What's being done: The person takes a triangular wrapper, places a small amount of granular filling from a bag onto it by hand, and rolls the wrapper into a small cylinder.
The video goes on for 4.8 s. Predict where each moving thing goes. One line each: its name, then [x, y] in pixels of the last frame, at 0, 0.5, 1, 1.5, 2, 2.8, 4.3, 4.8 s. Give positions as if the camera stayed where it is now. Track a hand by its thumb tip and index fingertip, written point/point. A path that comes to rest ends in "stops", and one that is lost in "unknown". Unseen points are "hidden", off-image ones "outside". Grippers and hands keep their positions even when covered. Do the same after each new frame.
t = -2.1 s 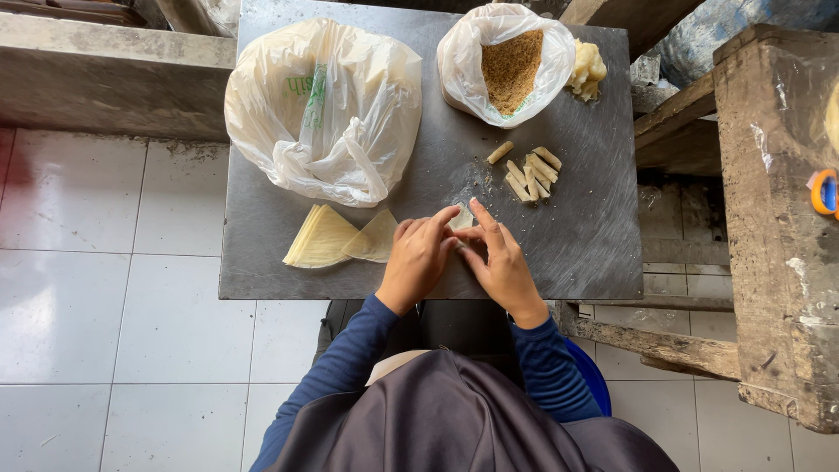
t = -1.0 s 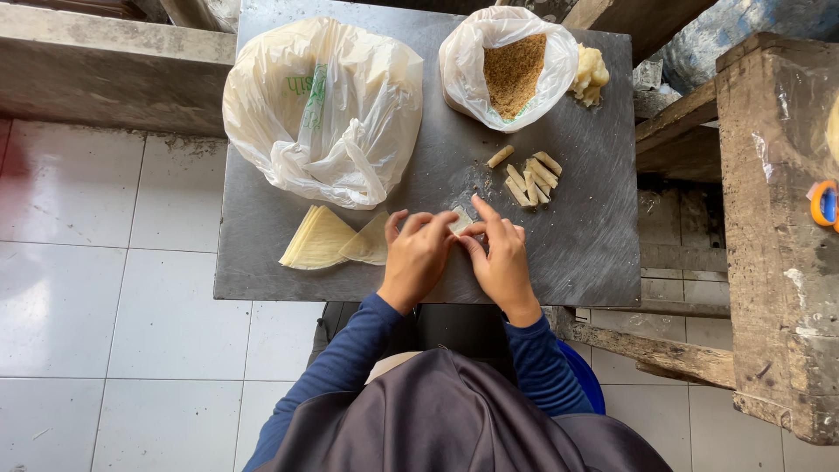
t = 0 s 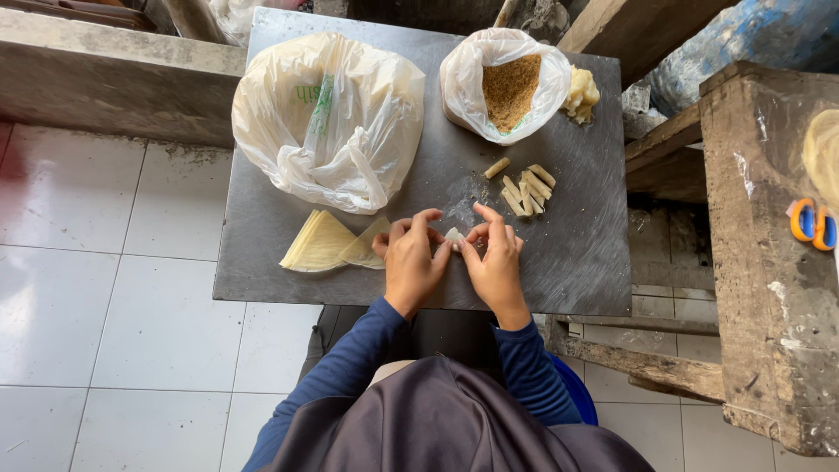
thin pale pastry wrapper: [454, 239] [452, 250] [443, 244] [471, 219] hidden hidden hidden hidden
thin pale pastry wrapper: [366, 246] [366, 246] [366, 246] [399, 245] [458, 235] [464, 250] stops
left hand: [448, 244]/[440, 217] [448, 255]/[449, 235] [431, 223]/[423, 186] [394, 240]/[381, 206] [458, 252]/[458, 193] [459, 253]/[469, 204] [455, 279]/[462, 253] [449, 283]/[460, 260]
right hand: [459, 242]/[473, 207] [461, 258]/[468, 222] [447, 220]/[476, 185] [480, 222]/[476, 196] [540, 187]/[555, 161] [599, 143]/[588, 109] [509, 235]/[478, 223] [481, 235]/[468, 216]

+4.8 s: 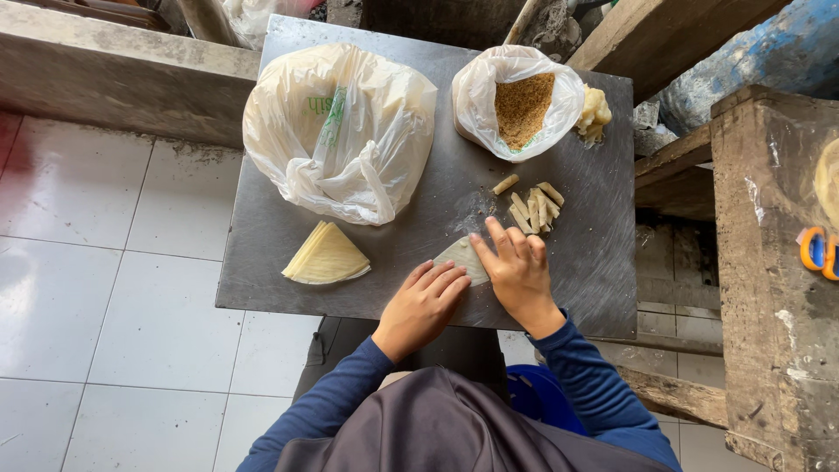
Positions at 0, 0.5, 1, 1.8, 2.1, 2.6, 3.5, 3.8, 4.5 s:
left hand: [453, 300]/[464, 277] [453, 300]/[465, 279] [451, 300]/[464, 278] [454, 300]/[465, 278] [453, 300]/[463, 280] [453, 301]/[463, 281] [440, 293]/[438, 262] stops
right hand: [486, 252]/[474, 233] [483, 253]/[469, 235] [491, 263]/[469, 249] [494, 257]/[472, 246] [507, 240]/[484, 230] [524, 224]/[511, 214] [509, 131]/[513, 81] [504, 134]/[503, 94] [513, 159]/[520, 114]

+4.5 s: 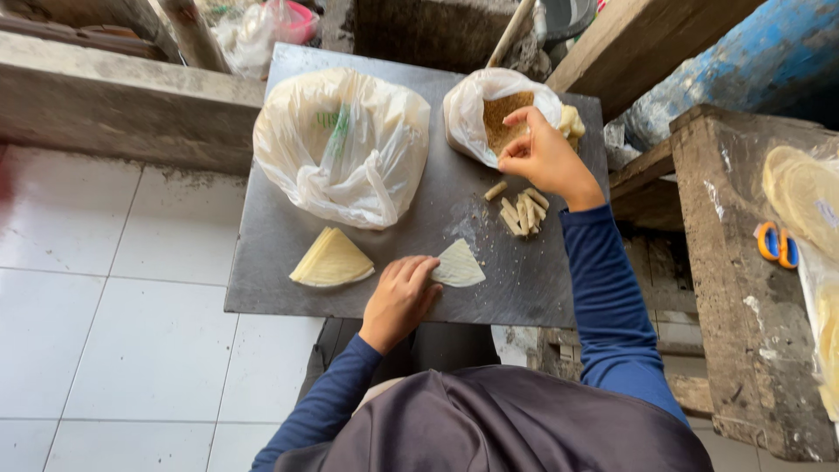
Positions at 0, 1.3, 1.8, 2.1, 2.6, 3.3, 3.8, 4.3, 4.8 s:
thin pale pastry wrapper: [458, 265] [460, 267] [466, 264] [465, 260] [464, 260] [464, 255] stops
left hand: [438, 289]/[435, 261] [433, 275]/[438, 253] [458, 285]/[464, 257] [458, 288]/[468, 264] [458, 286]/[469, 255] [457, 271]/[458, 239] [457, 262]/[450, 224] [461, 268]/[468, 236] [457, 257]/[458, 229]
right hand: [503, 165]/[508, 125] [479, 268]/[477, 246] [483, 275]/[484, 250] [471, 276]/[482, 250] [467, 279]/[480, 249] [463, 277]/[475, 239] [461, 260]/[466, 232] [469, 272]/[482, 242] [468, 260]/[482, 226]

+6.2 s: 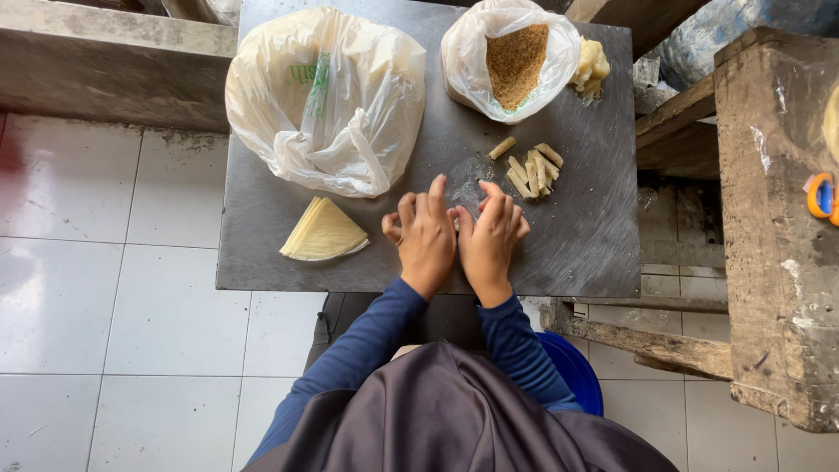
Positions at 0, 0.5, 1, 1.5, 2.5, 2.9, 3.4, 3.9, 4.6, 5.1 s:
thin pale pastry wrapper: [456, 223] [456, 225] [453, 221] [543, 156] [554, 161] stops
thin stack of triangular wrappers: hidden hidden hidden hidden [335, 224] [464, 244] [457, 246] [461, 241] [440, 241] [376, 227]
thin pale pastry wrapper: hidden hidden hidden hidden hidden hidden hidden hidden [527, 231] [463, 232]
left hand: [451, 210]/[439, 177] [423, 212]/[409, 199] [273, 226]/[272, 224] [275, 238]/[270, 250] [315, 224]/[298, 209] [467, 272]/[475, 255] [438, 265]/[436, 226] [424, 260]/[422, 227] [423, 257]/[415, 222] [371, 241]/[356, 208]
right hand: [460, 208]/[483, 183] [459, 230]/[472, 194] [457, 221]/[460, 194] [539, 173]/[549, 147] [569, 207]/[590, 185] [559, 223]/[574, 201] [466, 256]/[472, 224] [439, 261]/[440, 236] [527, 226]/[540, 211] [487, 231]/[486, 193]

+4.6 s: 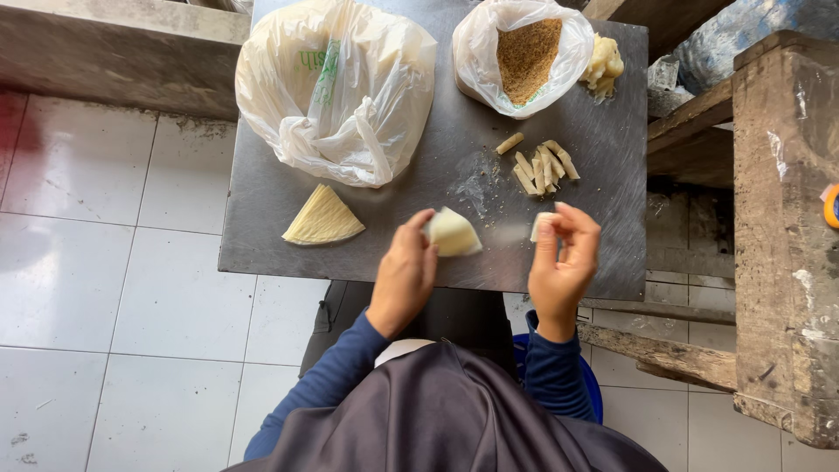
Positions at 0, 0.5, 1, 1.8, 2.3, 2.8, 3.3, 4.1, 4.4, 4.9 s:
thin stack of triangular wrappers: [452, 233] [389, 215] [367, 217] stops
thin pale pastry wrapper: [541, 227] [476, 225] [472, 219] [468, 220] [462, 219] [460, 222] [469, 222] stops
left hand: [434, 247]/[429, 212] [383, 228]/[371, 193] [487, 274]/[489, 231] [488, 276]/[491, 236] [486, 275]/[488, 238] [487, 276]/[490, 241] [488, 275]/[492, 239] [446, 243]/[442, 209] [444, 241]/[441, 205] [440, 234]/[435, 202]
right hand: [542, 222]/[557, 208] [501, 225]/[502, 187] [626, 130]/[617, 97] [534, 209]/[499, 193] [492, 213]/[481, 194] [486, 223]/[469, 203] [523, 175]/[512, 158] [514, 76]/[529, 13] [523, 72]/[531, 21] [519, 150]/[523, 103]

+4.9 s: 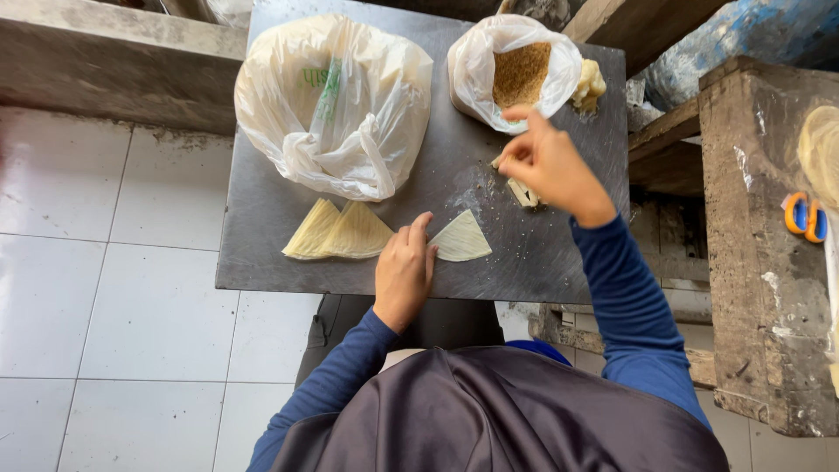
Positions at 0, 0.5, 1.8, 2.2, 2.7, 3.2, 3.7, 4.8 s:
left hand: [433, 247]/[427, 215] [434, 251]/[430, 218] [456, 250]/[456, 216] [455, 251]/[454, 216] [452, 248]/[458, 221] [456, 266]/[459, 224] [458, 258]/[467, 229] [459, 269]/[469, 226]
right hand: [506, 164]/[508, 120] [455, 245]/[445, 213] [470, 251]/[485, 221] [462, 248]/[478, 222] [466, 250]/[477, 222] [465, 257]/[479, 221] [473, 254]/[496, 230] [473, 249]/[485, 225]

